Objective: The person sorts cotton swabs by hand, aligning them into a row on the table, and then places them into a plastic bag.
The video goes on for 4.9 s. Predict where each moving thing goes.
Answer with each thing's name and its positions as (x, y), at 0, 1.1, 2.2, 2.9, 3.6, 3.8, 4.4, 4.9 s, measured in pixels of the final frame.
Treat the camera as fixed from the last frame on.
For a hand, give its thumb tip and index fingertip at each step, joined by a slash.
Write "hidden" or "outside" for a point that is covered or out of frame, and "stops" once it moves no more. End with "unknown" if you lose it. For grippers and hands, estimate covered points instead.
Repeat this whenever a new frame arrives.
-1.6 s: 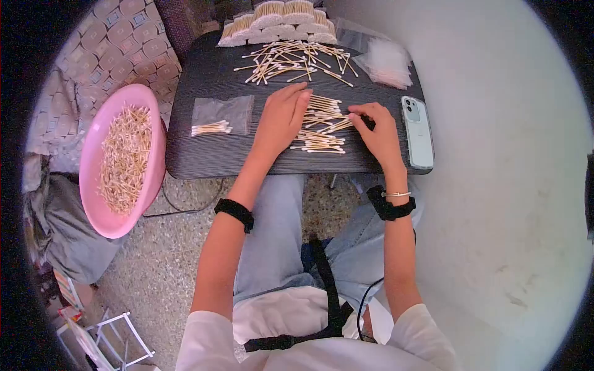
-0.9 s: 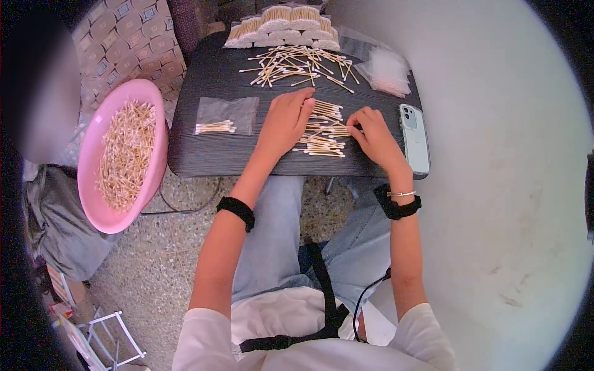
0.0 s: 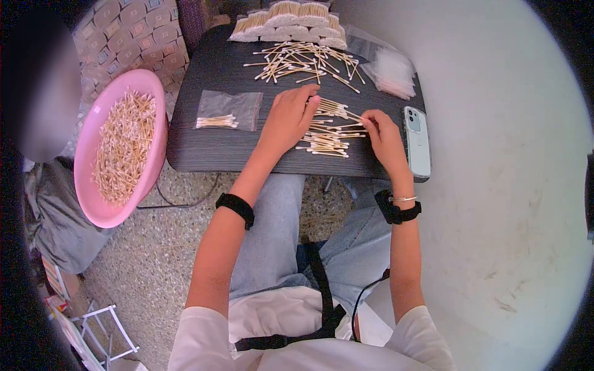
left hand: (316, 99)/(315, 88) (317, 101)/(319, 91) (326, 114)/(327, 91) (324, 110)/(323, 90) (325, 110)/(322, 91) (324, 109)/(322, 91) (321, 107)/(323, 93) (325, 111)/(326, 98)
right hand: (364, 119)/(366, 118) (372, 89)/(364, 90) (352, 88)/(353, 90) (353, 90)/(355, 92) (354, 95)/(357, 94) (348, 95)/(346, 89) (350, 128)/(355, 102) (332, 138)/(340, 111)

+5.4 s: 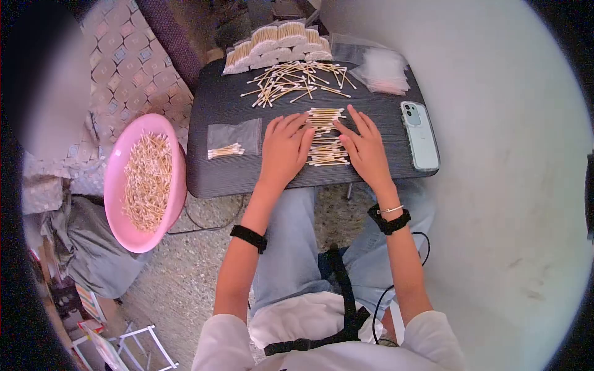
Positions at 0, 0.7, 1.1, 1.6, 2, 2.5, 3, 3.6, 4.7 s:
left hand: (309, 132)/(310, 123) (311, 141)/(310, 128) (312, 137)/(308, 125) (291, 134)/(291, 128) (294, 141)/(294, 129) (297, 141)/(298, 131) (314, 147)/(315, 130) (315, 150)/(312, 124) (323, 171)/(317, 140)
right hand: (339, 139)/(337, 122) (342, 140)/(341, 128) (338, 145)/(338, 135) (337, 141)/(340, 129) (339, 140)/(342, 129) (341, 138)/(344, 129) (344, 138)/(343, 130) (343, 141)/(341, 131) (347, 156)/(345, 131)

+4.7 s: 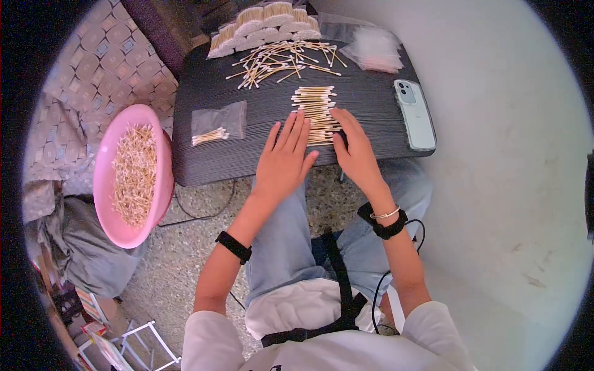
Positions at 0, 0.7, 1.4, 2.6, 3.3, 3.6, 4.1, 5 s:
right hand: (338, 136)/(336, 109) (331, 143)/(336, 115) (338, 138)/(339, 129) (332, 124)/(333, 119) (333, 118)/(335, 116) (343, 117)/(344, 116) (330, 117)/(328, 113) (352, 129)/(353, 124)

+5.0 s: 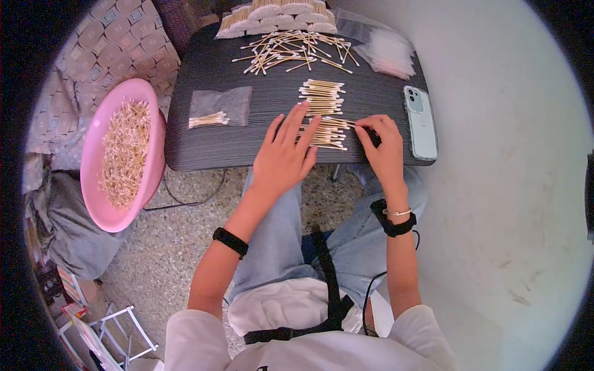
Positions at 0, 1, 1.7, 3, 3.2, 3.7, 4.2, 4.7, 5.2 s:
bunch of cotton swabs: (328, 134) (328, 134) (328, 134) (321, 132) (318, 133) (315, 135) stops
right hand: (359, 129)/(360, 124) (357, 119)/(354, 112) (352, 118)/(351, 114) (337, 136)/(338, 109) (328, 153)/(326, 127) (326, 163)/(324, 135) (326, 165)/(324, 136) (330, 168)/(323, 142) (331, 167)/(321, 143)

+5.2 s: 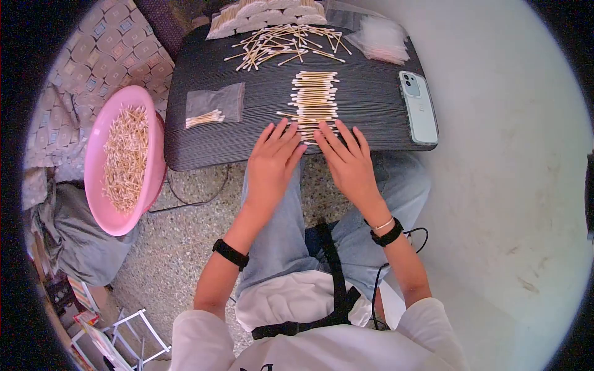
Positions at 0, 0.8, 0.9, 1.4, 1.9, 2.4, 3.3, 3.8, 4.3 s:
left hand: (301, 147)/(297, 135) (298, 145)/(296, 137) (298, 144)/(294, 134) (294, 140)/(291, 132) (307, 159)/(313, 132) (308, 157)/(301, 124) (310, 157)/(301, 122) (318, 161)/(289, 120) (303, 147)/(286, 108)
right hand: (329, 157)/(317, 133) (331, 159)/(317, 134) (330, 159)/(316, 134) (331, 159)/(315, 135) (331, 159)/(316, 133) (314, 124)/(316, 118) (349, 154)/(351, 147) (334, 145)/(334, 131) (328, 140)/(334, 103)

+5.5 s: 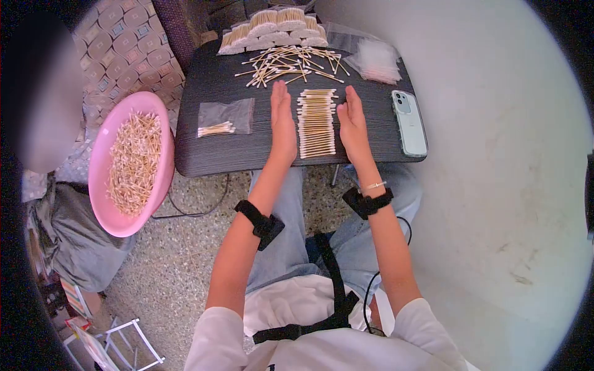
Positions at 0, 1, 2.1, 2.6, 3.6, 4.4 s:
bunch of cotton swabs: (317, 141) (319, 140) (317, 138) (318, 144) (314, 149) (308, 178)
left hand: (276, 97)/(274, 85) (292, 81)/(289, 69) (310, 153)/(314, 125) (309, 158)/(317, 131) (303, 154)/(307, 147) (305, 186)/(302, 176)
right hand: (337, 105)/(348, 86) (330, 91)/(334, 76) (322, 155)/(324, 127) (325, 159)/(322, 134) (320, 153)/(320, 148) (310, 187)/(316, 186)

